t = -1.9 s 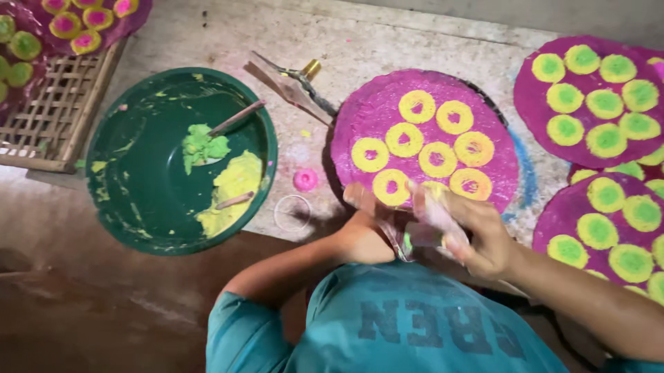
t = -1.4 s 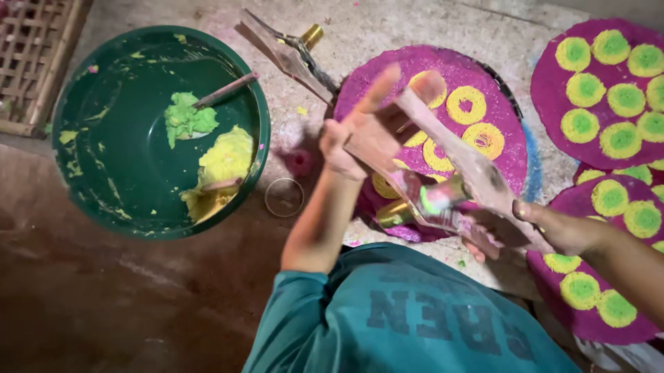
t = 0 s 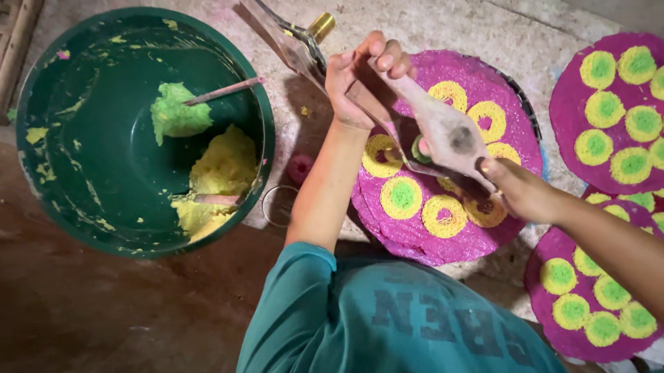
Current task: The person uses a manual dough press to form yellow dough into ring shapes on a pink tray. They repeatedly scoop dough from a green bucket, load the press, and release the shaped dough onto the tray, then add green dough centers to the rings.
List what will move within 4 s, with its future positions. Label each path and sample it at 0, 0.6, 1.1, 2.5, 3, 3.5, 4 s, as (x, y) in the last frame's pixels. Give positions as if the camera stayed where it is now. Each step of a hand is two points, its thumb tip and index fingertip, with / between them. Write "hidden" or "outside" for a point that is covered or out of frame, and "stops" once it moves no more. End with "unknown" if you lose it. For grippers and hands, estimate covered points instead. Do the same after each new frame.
pinkish wooden dough press for green dough: (441, 135) (453, 135) (466, 123) (553, 104) (539, 108) (561, 150) (545, 154)
left hand: (346, 53)/(372, 54) (362, 50)/(388, 48) (389, 37)/(410, 47) outside (486, 9)/(505, 24) (521, 56)/(532, 66) (514, 58)/(528, 78)
right hand: (481, 160)/(469, 178) (504, 157)/(474, 167) (509, 147)/(493, 176) (601, 130)/(558, 164) (576, 135)/(559, 169) (600, 180)/(582, 209) (581, 185)/(563, 198)

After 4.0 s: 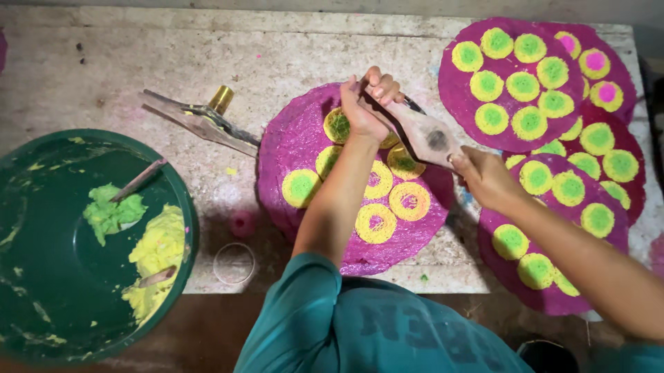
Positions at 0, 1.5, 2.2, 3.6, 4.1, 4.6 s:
pinkish wooden dough press for green dough: (425, 137) (405, 184) (393, 145) (279, 57) stops
round pink mat with ten dough rings: (356, 181) (356, 181) (356, 181) (356, 181) (362, 167) (356, 157)
left hand: (355, 73)/(372, 84) (322, 137)/(336, 142) (318, 96)/(330, 103) (281, 188)/(279, 179) (287, 173)/(283, 169) (279, 148)/(277, 146)
right hand: (457, 153)/(457, 167) (437, 194)/(439, 207) (424, 159)/(427, 152) (360, 64)/(355, 39) (441, 145)/(455, 132) (446, 122)/(451, 118)

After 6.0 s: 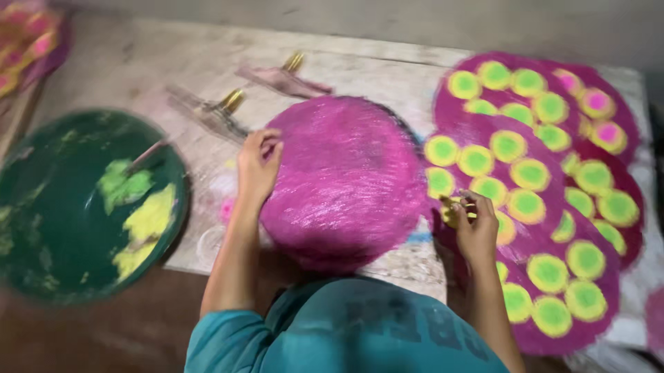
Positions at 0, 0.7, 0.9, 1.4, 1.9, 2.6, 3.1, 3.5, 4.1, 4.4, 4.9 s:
dark-stained wooden dough press for yellow dough: (215, 116) (215, 116) (219, 119) (225, 72) (271, 309) (66, 335) (18, 258) (46, 251) (35, 254) (24, 250) (70, 236)
white ring mold: (213, 249) (213, 249) (213, 249) (282, 219) (298, 198) stops
wooden spatula with yellow dough: (137, 249) (137, 249) (137, 249) (137, 249) (137, 249) (137, 249) (120, 237) (133, 234) (152, 229) (119, 228) (50, 223)
left hand: (280, 146)/(277, 135) (206, 249)/(194, 236) (201, 255)/(190, 236) (263, 214)/(256, 209) (268, 337)/(294, 293) (78, 372)/(88, 339) (54, 272)/(48, 259) (70, 237)/(32, 234) (25, 262)/(17, 244) (46, 238)/outside (86, 244)/(48, 217)
right hand: (458, 206)/(464, 193) (248, 155)/(245, 139) (245, 150)/(255, 126) (243, 113)/(250, 103) (319, 302)/(300, 263) (224, 295)/(221, 267) (144, 234)/(149, 213) (153, 202)/(159, 196) (190, 209)/(182, 218) (118, 238)/(121, 230) (102, 205)/(106, 201)

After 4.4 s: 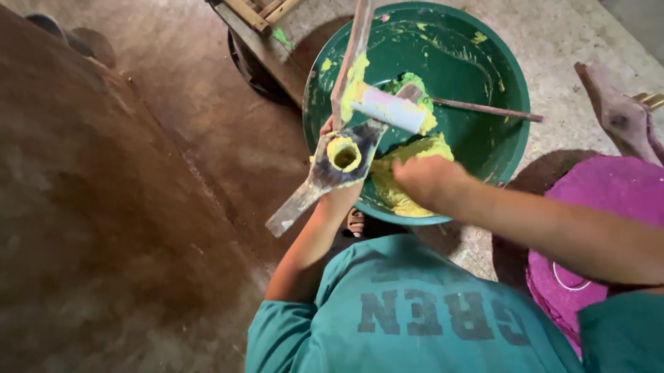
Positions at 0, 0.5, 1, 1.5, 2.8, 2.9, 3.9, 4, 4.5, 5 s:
dark-stained wooden dough press for yellow dough: (351, 137) (400, 162) (414, 151) (410, 144) (407, 88) (398, 87) (408, 92) (405, 93) (480, 178) outside
wooden spatula with yellow dough: (459, 199) (451, 167) (457, 169) (445, 159) (483, 120) (494, 130) (433, 77) (428, 75) (442, 123) (457, 170)
left hand: (374, 142)/(347, 115) (404, 178)/(400, 131) (411, 173)/(417, 129) (408, 165)/(415, 106) (376, 82)/(398, 38) (379, 90)/(396, 45) (416, 141)/(415, 114) (411, 142)/(409, 113) (450, 231)/(486, 209) (570, 336)/(575, 310)
right hand: (410, 184)/(409, 173) (491, 181)/(474, 168) (518, 209)/(494, 178) (493, 189)/(484, 170) (534, 138)/(509, 111) (552, 131)/(528, 101) (449, 125)/(451, 105) (448, 126)/(449, 112) (596, 198)/(563, 128) outside

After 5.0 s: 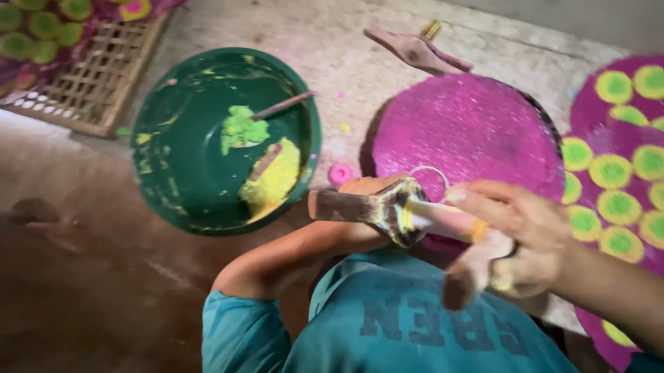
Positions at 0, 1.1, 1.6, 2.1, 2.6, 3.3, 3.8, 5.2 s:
dark-stained wooden dough press for yellow dough: (425, 220) (463, 173) (447, 168) (432, 162) (473, 147) (542, 154) (455, 136) (432, 120)
white ring mold: (428, 184) (428, 184) (428, 184) (428, 184) (428, 184) (409, 148) hidden (405, 156)
left hand: (412, 230)/(407, 207) (376, 129)/(391, 110) (370, 125)/(380, 122) (353, 110)/(369, 109) (386, 102)/(418, 103) (411, 179)/(395, 120) (360, 70)/(405, 73) (357, 85)/(379, 87)
right hand: (458, 246)/(481, 237) (514, 183)/(506, 202) (487, 180)/(497, 217) (468, 179)/(466, 204) (528, 167)/(521, 177) (611, 194)/(539, 183) (494, 152)/(484, 188) (468, 133)/(481, 143)

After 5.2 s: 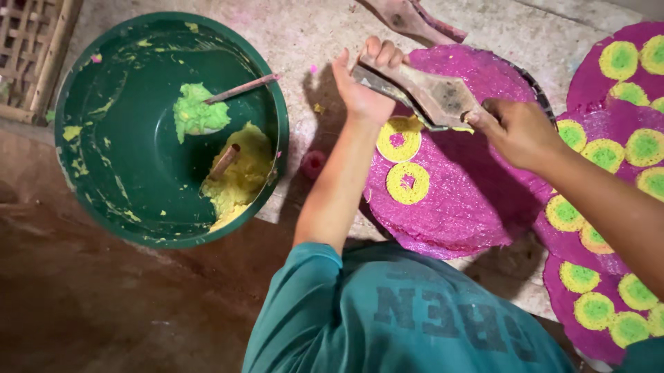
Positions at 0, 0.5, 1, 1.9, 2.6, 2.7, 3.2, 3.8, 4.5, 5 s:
dark-stained wooden dough press for yellow dough: (434, 99) (539, 118) (553, 159) (129, 283) (100, 216) (101, 213) (116, 199) (152, 211) (151, 213) (136, 211)
white ring mold: (399, 139) (406, 148) (424, 86) stops
wooden spatula with yellow dough: (223, 162) (223, 162) (223, 162) hidden (215, 158) (228, 152) (261, 212) (189, 196) (163, 221) (157, 214)
left hand: (343, 52)/(371, 56) (402, 181)/(416, 117) (482, 181)/(520, 166) (151, 305)/(168, 272) (122, 207)/(95, 199) (128, 203)/(92, 196) (89, 221)/(93, 183) (184, 220)/(150, 187) (174, 226)/(141, 190) (151, 219)/(118, 189)
right hand: (476, 117)/(489, 127) (583, 169)/(530, 162) (561, 234)/(554, 217) (259, 187)/(229, 199) (234, 169)/(211, 161) (249, 157)/(220, 149) (273, 222)/(247, 213) (194, 212)/(199, 195) (182, 242)/(166, 231) (183, 233)/(162, 219)

